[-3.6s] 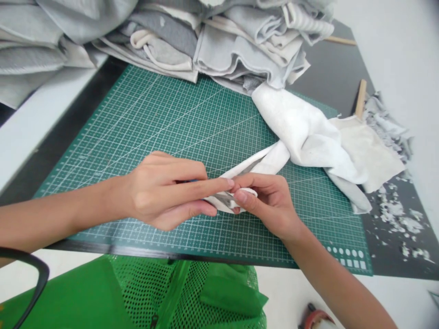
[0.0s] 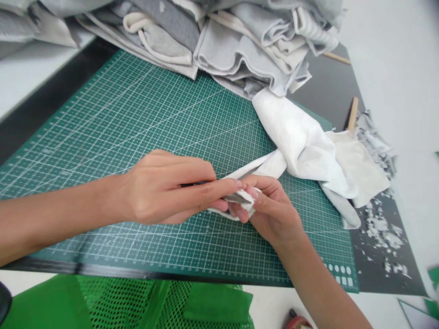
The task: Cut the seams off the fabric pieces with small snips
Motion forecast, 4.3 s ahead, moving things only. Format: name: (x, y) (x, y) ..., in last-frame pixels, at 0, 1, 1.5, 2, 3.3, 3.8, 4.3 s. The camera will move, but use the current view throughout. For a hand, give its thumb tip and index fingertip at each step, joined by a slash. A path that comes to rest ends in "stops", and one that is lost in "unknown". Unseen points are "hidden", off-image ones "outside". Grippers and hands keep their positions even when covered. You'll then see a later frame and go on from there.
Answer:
white and grey fabric piece: (291, 152) (292, 151) (292, 152) (294, 152) (296, 154) (302, 151) (295, 154)
small metal thread snips: (228, 196) (227, 193) (227, 197) (227, 197) (219, 192) (223, 201) (227, 201)
left hand: (221, 199)/(233, 188) (224, 212)/(235, 182) (223, 206)/(235, 187) (222, 211)/(239, 182) (226, 213)/(243, 170) (222, 212)/(240, 185) (225, 207)/(242, 189)

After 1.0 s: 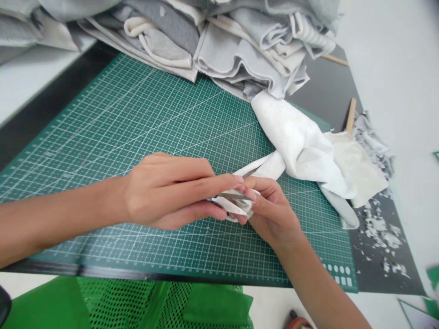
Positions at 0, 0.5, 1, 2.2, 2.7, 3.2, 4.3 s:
white and grey fabric piece: (289, 154) (289, 155) (291, 155) (293, 156) (300, 154) (292, 156) (298, 156)
left hand: (224, 213)/(234, 184) (223, 207)/(235, 189) (222, 212)/(238, 183) (226, 215)/(242, 172) (222, 213)/(239, 186) (224, 208)/(241, 190) (221, 206)/(235, 186)

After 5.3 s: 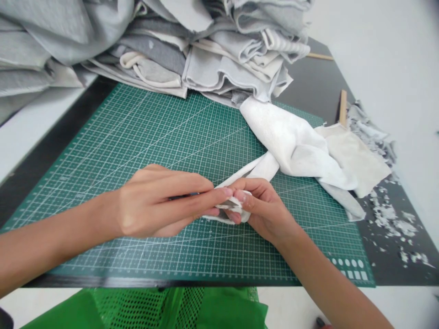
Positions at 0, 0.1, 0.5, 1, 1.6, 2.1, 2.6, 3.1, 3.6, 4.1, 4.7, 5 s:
small metal thread snips: (223, 204) (223, 204) (224, 204) (224, 206) (225, 207) (222, 205) (219, 203) (220, 203) (223, 203) (216, 210) (223, 203) (224, 201)
left hand: (209, 205)/(225, 194) (209, 206)/(225, 194) (210, 210)/(228, 195) (214, 211)/(232, 196) (214, 217)/(228, 197) (218, 216)/(227, 194) (213, 209)/(223, 194) (211, 207)/(224, 195) (212, 212)/(224, 195) (212, 212)/(226, 194) (212, 205)/(226, 191) (210, 206)/(228, 190)

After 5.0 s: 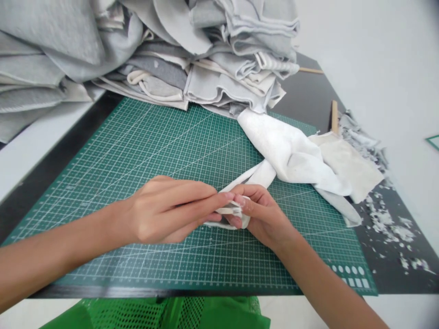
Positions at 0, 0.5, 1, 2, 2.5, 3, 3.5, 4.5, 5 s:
white and grey fabric piece: (280, 161) (281, 162) (281, 161) (283, 162) (284, 161) (286, 161) (285, 161) (288, 161) (289, 159)
left hand: (211, 213)/(227, 197) (213, 213)/(227, 199) (217, 216)/(226, 200) (215, 211)/(230, 201) (220, 218)/(229, 199) (212, 213)/(230, 203) (215, 214)/(233, 201) (215, 214)/(229, 197) (212, 213)/(226, 199)

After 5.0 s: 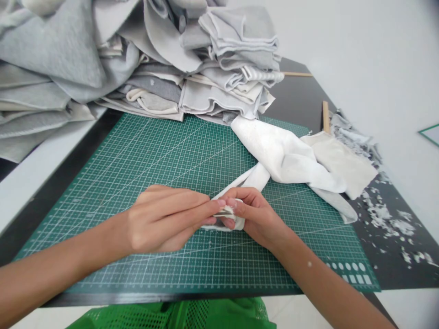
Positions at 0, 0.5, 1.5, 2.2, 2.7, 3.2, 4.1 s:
small metal thread snips: (221, 213) (217, 214) (217, 209) (212, 210) (217, 214) (219, 214) (222, 221)

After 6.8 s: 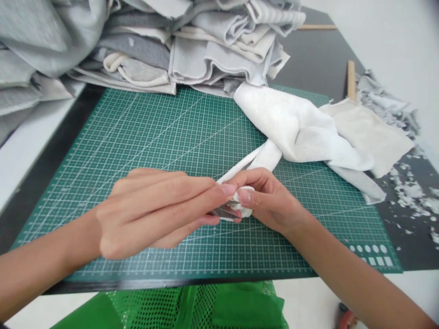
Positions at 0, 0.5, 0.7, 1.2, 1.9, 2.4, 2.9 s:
white and grey fabric piece: (285, 140) (289, 135) (292, 132) (299, 129) (316, 125) (325, 126) (328, 125)

